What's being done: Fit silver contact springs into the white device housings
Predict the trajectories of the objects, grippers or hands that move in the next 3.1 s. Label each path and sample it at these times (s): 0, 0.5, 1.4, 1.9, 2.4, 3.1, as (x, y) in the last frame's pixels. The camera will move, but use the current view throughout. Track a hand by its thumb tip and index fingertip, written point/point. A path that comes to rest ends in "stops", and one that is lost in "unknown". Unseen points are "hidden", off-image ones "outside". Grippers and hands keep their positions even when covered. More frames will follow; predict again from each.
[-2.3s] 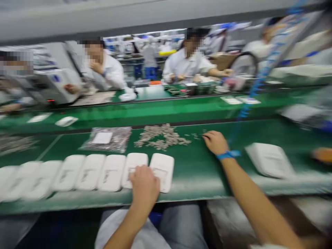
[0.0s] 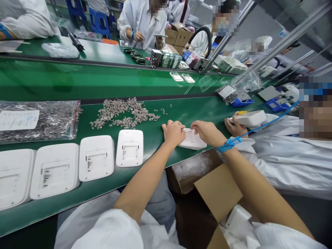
right hand: (195, 127)/(190, 128) (188, 131)/(186, 133) (191, 134)/(187, 134) (192, 134)/(187, 135) (192, 134)/(188, 135) (191, 132)/(188, 129)

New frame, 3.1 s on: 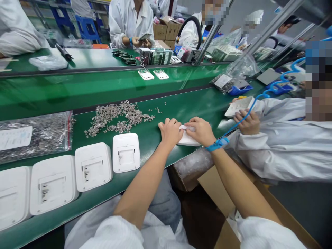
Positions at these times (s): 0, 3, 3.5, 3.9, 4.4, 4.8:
white device housing: (188, 136) (147, 145) stops
white device housing: hidden hidden (216, 116) (216, 116) (216, 116) (209, 118)
white device housing: (53, 183) (64, 186) (52, 184) stops
left hand: (182, 128)/(181, 128) (92, 199)/(54, 198) unknown

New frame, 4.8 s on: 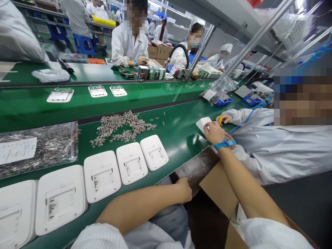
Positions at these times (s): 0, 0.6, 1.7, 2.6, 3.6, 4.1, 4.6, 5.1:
white device housing: (204, 125) (187, 143) (185, 149) (182, 149) stops
left hand: (181, 199)/(183, 201) (203, 168)/(200, 155) (173, 135)/(174, 134) (175, 140)/(174, 138) (176, 140)/(174, 141) (183, 149)/(180, 150) (192, 162)/(185, 155) (191, 162)/(187, 157)
right hand: (205, 127)/(205, 127) (190, 132)/(188, 133) (178, 140)/(179, 140) (182, 145)/(180, 145) (182, 145)/(181, 146) (182, 144)/(182, 147) (182, 142)/(180, 141) (182, 142)/(185, 146)

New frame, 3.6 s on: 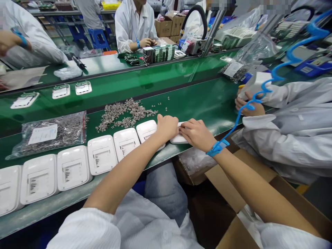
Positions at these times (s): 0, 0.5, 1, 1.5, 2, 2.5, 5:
white device housing: (180, 135) (181, 134) (181, 135) (181, 135) (182, 135) (173, 129) (133, 145)
left hand: (176, 126)/(174, 127) (181, 135)/(178, 136) (190, 149)/(185, 142) (189, 149)/(186, 143) (187, 147)/(186, 140) (189, 189)/(187, 184) (183, 184)/(178, 182)
right hand: (180, 131)/(181, 132) (181, 130)/(181, 133) (182, 128)/(181, 127) (182, 128)/(185, 133) (183, 129)/(193, 135) (170, 128)/(175, 132) (165, 113)/(167, 115)

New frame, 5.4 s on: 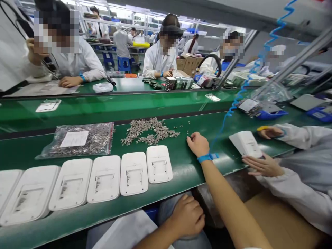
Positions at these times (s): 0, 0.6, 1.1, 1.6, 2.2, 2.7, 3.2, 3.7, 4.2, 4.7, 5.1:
white device housing: (246, 145) (246, 145) (238, 150) (202, 160) (205, 165) (206, 164) (202, 163) (203, 162) (203, 161) (213, 165) (215, 165)
left hand: (204, 219)/(198, 217) (228, 208)/(224, 207) (253, 170)/(243, 155) (218, 173)/(203, 160) (225, 180)/(208, 169) (223, 179)/(207, 169) (222, 178)/(207, 168) (223, 181)/(207, 162) (224, 181)/(207, 164) (204, 163)/(203, 165) (201, 156)/(200, 160)
right hand: (188, 137)/(190, 136) (195, 127)/(194, 127) (279, 145)/(270, 143) (206, 150)/(203, 150) (204, 155)/(204, 159) (205, 157)/(206, 160) (204, 157)/(204, 158) (209, 162)/(202, 161) (213, 160)/(207, 160) (227, 151)/(226, 153) (229, 150)/(227, 154)

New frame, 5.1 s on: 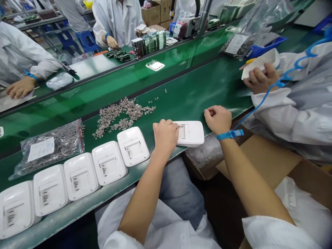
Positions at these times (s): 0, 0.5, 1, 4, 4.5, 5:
white device housing: (188, 133) (185, 133) (183, 133) (127, 150) (126, 152) (126, 152)
right hand: (207, 111)/(206, 115) (187, 130)/(185, 130) (179, 145)/(183, 138) (109, 172)/(116, 167) (168, 89)/(168, 82) (160, 89)/(162, 93)

